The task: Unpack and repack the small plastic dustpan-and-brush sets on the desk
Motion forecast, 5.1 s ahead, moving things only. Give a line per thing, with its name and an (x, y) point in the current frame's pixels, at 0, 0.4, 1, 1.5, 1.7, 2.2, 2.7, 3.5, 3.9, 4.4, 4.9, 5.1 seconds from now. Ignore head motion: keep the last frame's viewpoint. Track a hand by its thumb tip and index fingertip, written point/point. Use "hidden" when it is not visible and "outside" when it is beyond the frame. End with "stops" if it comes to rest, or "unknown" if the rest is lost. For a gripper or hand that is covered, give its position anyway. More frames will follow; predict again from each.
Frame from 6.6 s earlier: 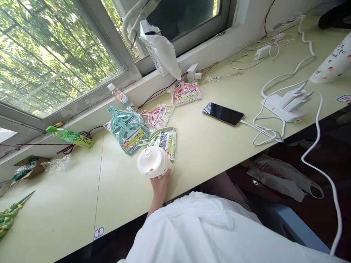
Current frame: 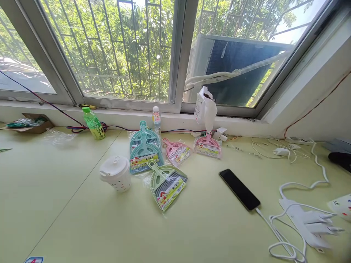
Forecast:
pink dustpan-and-brush set: (177, 152) (177, 152) (177, 152) (177, 152) (177, 152) (177, 152) (179, 153) (175, 144) stops
green dustpan-and-brush set: (167, 185) (167, 185) (167, 185) (167, 179) (163, 179) (150, 163) stops

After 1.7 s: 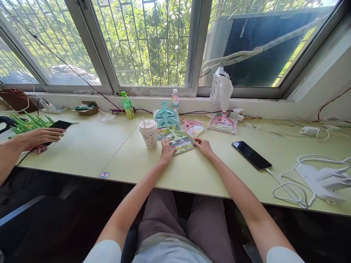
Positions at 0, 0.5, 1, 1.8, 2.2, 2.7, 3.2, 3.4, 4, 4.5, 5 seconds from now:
pink dustpan-and-brush set: (194, 128) (194, 128) (194, 127) (191, 121) (191, 122) (191, 121) (191, 122) stops
green dustpan-and-brush set: (180, 142) (170, 128) stops
left hand: (175, 150)/(174, 141) (171, 135)/(176, 132) (178, 136)/(181, 134) (174, 132)/(176, 132) (174, 133)/(176, 133) stops
right hand: (194, 143)/(193, 138) (184, 133)/(182, 130) (203, 136)/(201, 133) (190, 126)/(189, 126) (191, 128)/(190, 125) (197, 127)/(194, 127) (196, 127)/(194, 126) (194, 128)/(191, 128) (192, 127)/(189, 129) (192, 127)/(194, 125) (189, 128)/(194, 126)

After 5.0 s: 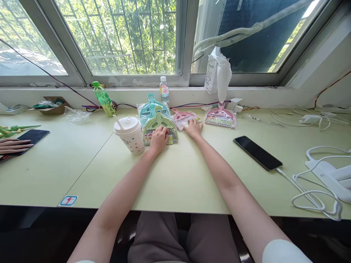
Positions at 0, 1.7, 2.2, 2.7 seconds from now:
left hand: (166, 134)/(169, 135) (182, 142)/(185, 140) (180, 143)/(183, 139) (138, 139)/(126, 128)

